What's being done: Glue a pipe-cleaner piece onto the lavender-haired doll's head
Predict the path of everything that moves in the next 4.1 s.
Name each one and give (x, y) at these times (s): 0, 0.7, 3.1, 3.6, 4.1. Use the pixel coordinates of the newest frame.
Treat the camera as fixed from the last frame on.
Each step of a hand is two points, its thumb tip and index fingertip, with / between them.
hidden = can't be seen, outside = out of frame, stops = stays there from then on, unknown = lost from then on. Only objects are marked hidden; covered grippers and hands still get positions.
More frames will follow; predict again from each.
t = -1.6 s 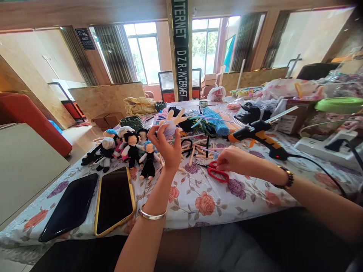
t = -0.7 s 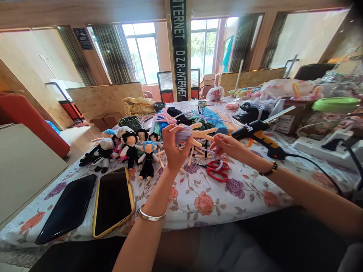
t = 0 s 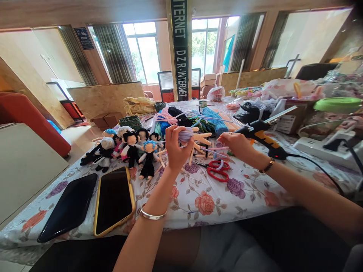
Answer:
lavender-haired doll: (189, 136) (188, 136) (198, 136) (191, 134) (190, 134)
left hand: (192, 138)/(186, 130) (190, 138)/(185, 130) (202, 143)/(193, 130) (199, 140)/(189, 127) (198, 139)/(188, 125)
right hand: (220, 139)/(220, 143) (218, 146)/(213, 144) unknown

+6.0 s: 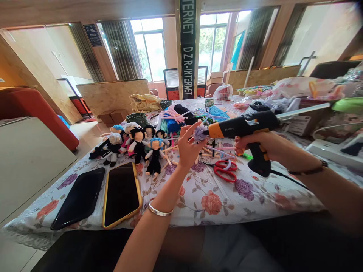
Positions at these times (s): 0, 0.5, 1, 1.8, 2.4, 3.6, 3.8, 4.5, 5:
right hand: (236, 144)/(238, 145) (237, 144)/(239, 145) (237, 143)/(239, 144) (238, 142)/(240, 143) (239, 142)/(241, 143) (240, 140)/(244, 141) (240, 141)/(243, 141) (239, 139)/(241, 138) (238, 139)/(239, 137)

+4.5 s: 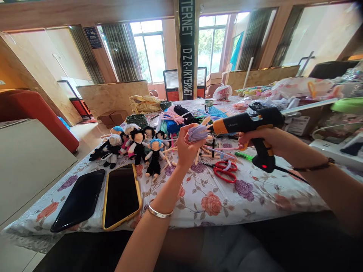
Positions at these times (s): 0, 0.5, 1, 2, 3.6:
right hand: (238, 140)/(240, 139) (238, 140)/(238, 138) (237, 144)/(239, 144) (238, 144)/(244, 146) (237, 139)/(237, 136)

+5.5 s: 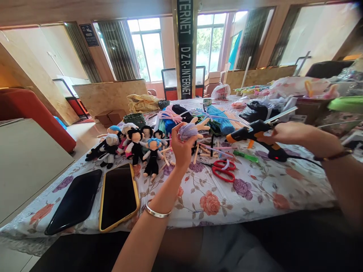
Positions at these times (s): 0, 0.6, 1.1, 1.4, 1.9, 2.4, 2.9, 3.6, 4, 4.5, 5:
lavender-haired doll: (189, 131) (191, 131) (194, 131) (194, 131) (194, 131) (195, 129) (197, 130) (199, 130) stops
lavender pipe-cleaner piece: (221, 152) (220, 151) (211, 142) (202, 136) (200, 134) (199, 132) (201, 132) (204, 130) stops
left hand: (198, 135)/(186, 125) (198, 135)/(187, 125) (203, 135)/(190, 125) (204, 137)/(191, 124) (205, 136)/(192, 124) (202, 132)/(191, 123) (203, 133)/(194, 124) (210, 138)/(197, 125) stops

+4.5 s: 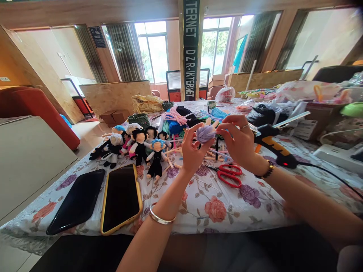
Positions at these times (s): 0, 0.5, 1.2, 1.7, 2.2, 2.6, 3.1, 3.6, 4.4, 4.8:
lavender-haired doll: (206, 133) (207, 134) (207, 134) (206, 133) (208, 133) (211, 136) (212, 137) stops
left hand: (216, 141)/(204, 125) (216, 142)/(205, 126) (216, 142)/(206, 124) (216, 141)/(206, 123) (214, 139)/(204, 121) (213, 140)/(206, 122) (212, 137)/(206, 121) (212, 136)/(208, 125) (210, 135)/(209, 126) (210, 134)/(209, 128)
right hand: (222, 128)/(217, 132) (221, 128)/(217, 132) (218, 130)/(216, 132) (217, 130)/(214, 133) (223, 122)/(220, 121) (221, 140)/(213, 129) (218, 144)/(211, 130) stops

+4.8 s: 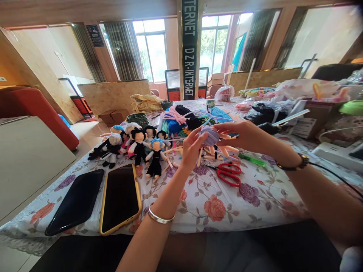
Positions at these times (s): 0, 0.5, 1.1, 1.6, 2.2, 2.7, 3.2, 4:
lavender-haired doll: (212, 138) (212, 138) (212, 141) (212, 142) (212, 144) (212, 145) (211, 141) (202, 131)
left hand: (209, 133)/(208, 127) (207, 134)/(207, 128) (206, 133)/(208, 136) (207, 134)/(209, 139) (208, 136)/(210, 140) (208, 136)/(210, 143) (207, 134)/(209, 134) (204, 136)/(197, 123)
right hand: (217, 143)/(208, 130) (218, 143)/(210, 132) (218, 144)/(209, 133) (216, 144)/(209, 139) (217, 146)/(209, 140) (217, 147)/(210, 142) (217, 143)/(208, 133) (209, 134)/(212, 132)

